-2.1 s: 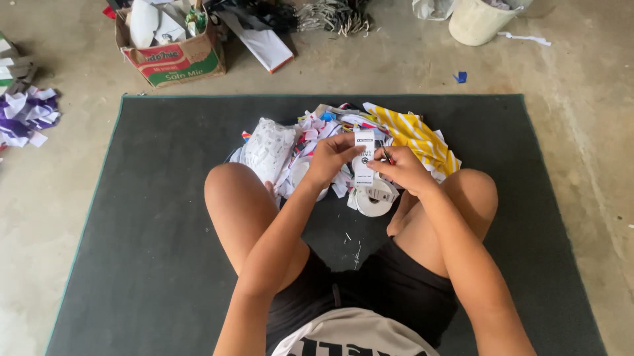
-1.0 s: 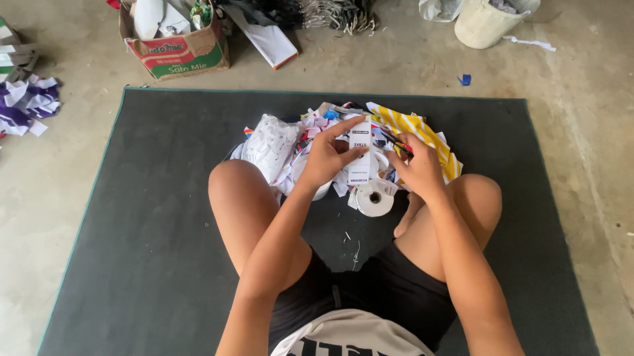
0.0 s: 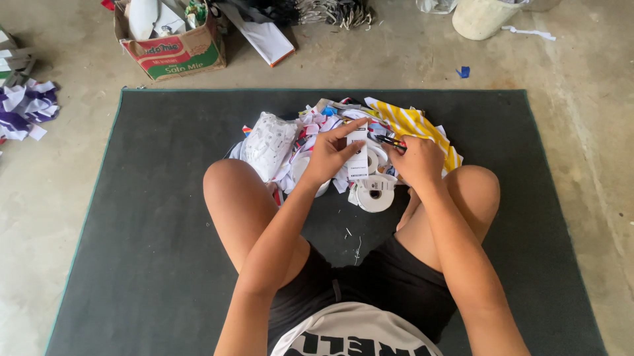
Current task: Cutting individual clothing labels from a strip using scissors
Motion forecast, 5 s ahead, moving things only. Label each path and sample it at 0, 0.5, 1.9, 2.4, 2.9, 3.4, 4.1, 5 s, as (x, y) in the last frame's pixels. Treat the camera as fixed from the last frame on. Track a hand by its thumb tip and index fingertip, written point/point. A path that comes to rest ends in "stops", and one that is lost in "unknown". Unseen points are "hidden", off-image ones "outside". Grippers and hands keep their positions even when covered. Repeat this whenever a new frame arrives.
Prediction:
red-handled thread snips: (392, 142) (386, 148) (383, 151) stops
left hand: (363, 144)/(366, 119) (369, 158)/(371, 127) (368, 160)/(372, 131) stops
right hand: (387, 145)/(405, 156) (384, 148)/(399, 156) (381, 155)/(389, 156) (380, 154)/(387, 154) stops

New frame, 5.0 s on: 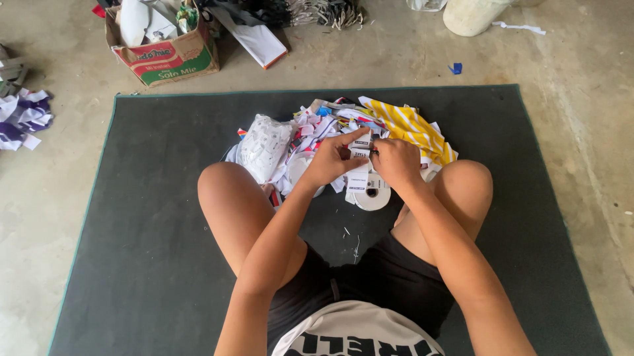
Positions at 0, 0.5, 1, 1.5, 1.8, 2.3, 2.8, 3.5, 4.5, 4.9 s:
red-handled thread snips: (374, 149) (382, 141) (401, 129) (453, 150) (469, 195) (468, 213) (406, 144) (370, 139) (370, 144) (394, 129)
white printed label strip: (359, 161) (353, 159) (360, 161) (399, 150) (401, 185) (402, 195) (384, 154) (363, 165) (366, 161) (379, 169)
white fabric scrap: hidden hidden hidden hidden hidden (311, 151) (315, 144) (345, 154) (353, 140) (363, 148)
left hand: (364, 160)/(366, 130) (356, 156)/(357, 124) (364, 161)/(367, 129) (298, 167)/(299, 164) (312, 176)/(314, 173) (314, 167)/(312, 162) (319, 132)/(319, 132) (351, 158)/(354, 139) (356, 144)/(356, 122) (361, 154)/(365, 151)
right hand: (375, 154)/(377, 151) (373, 142)/(387, 149) (376, 133)/(379, 138) (422, 142)/(423, 143) (420, 189)/(421, 182) (424, 205)/(423, 204) (394, 150)/(394, 137) (359, 143)/(371, 149) (350, 151)/(364, 152) (366, 139)/(375, 143)

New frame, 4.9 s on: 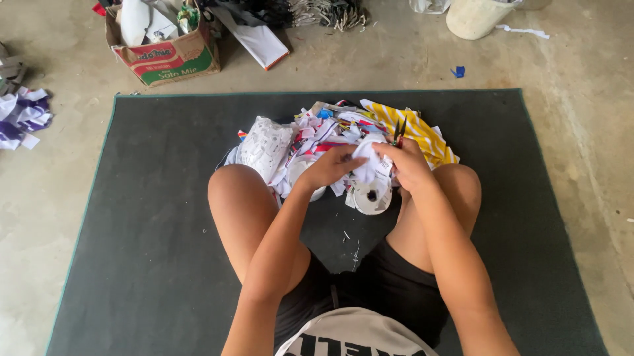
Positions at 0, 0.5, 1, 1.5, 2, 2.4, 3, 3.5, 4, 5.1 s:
red-handled thread snips: (398, 136) (387, 159) (390, 141) (392, 136) (394, 138) (388, 143) (382, 149) (386, 150) (408, 134) (386, 147)
white printed label strip: (382, 176) (383, 182) (378, 175) (369, 180) (367, 149) (350, 133) (351, 134) (348, 134) (356, 143) (368, 158)
white fabric scrap: (367, 155) (365, 156) (356, 144) hidden hidden hidden hidden hidden hidden hidden
left hand: (364, 162)/(369, 158) (367, 159)/(366, 151) (362, 142)/(356, 131) (359, 152)/(355, 151) (360, 143)/(359, 132) (332, 126)/(324, 113) (341, 131)/(328, 105) (342, 132)/(327, 103) (357, 144)/(352, 117) (371, 167)/(373, 126)
right hand: (370, 145)/(379, 150) (370, 152)/(371, 156) (369, 150)/(374, 146) (373, 141)/(375, 139) (370, 146)/(370, 130) (361, 152)/(364, 134) (360, 157)/(366, 152) (363, 157)/(369, 151) (391, 138)/(414, 145) (385, 149)/(394, 153)

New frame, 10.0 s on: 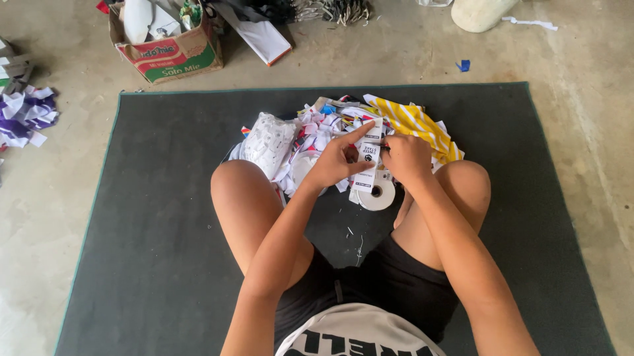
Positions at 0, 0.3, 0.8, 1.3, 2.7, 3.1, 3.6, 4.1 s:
red-handled thread snips: (382, 145) (383, 146) (382, 145) (408, 125) (411, 129) (400, 144) (390, 148) (406, 134)
white printed label strip: (368, 157) (368, 158) (368, 159) (367, 156) (389, 134) (373, 142) (359, 149) (352, 150)
left hand: (369, 166)/(371, 126) (369, 168)/(373, 129) (369, 168)/(374, 128) (369, 165)/(373, 123) (358, 139)/(351, 121) (360, 141)/(361, 115) (361, 151)/(360, 119) (357, 152)/(353, 108)
right hand: (385, 150)/(387, 150) (386, 151)/(388, 152) (385, 150)/(388, 151) (389, 128)/(390, 136) (387, 135)/(392, 138) (375, 159)/(383, 162) (371, 163)/(383, 165) (391, 141)/(395, 140)

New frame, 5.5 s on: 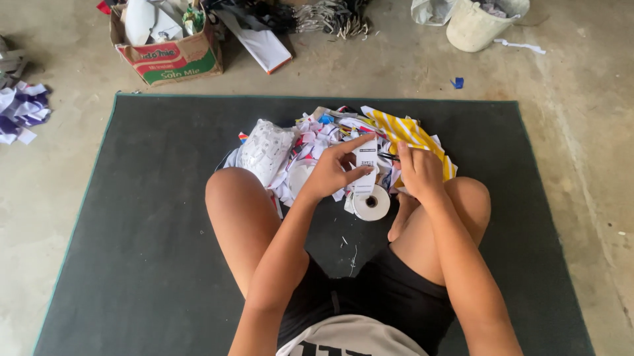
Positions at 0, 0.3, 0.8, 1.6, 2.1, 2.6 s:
left hand: (371, 170)/(375, 131) (374, 171)/(377, 136) (376, 172)/(380, 137) (376, 174)/(383, 147) (375, 172)/(382, 145) (369, 164)/(371, 141)
right hand: (401, 141)/(400, 168) (393, 144)/(396, 169) (388, 147)/(396, 169) (390, 144)/(398, 168) (389, 145)/(396, 168) (393, 138)/(401, 161)

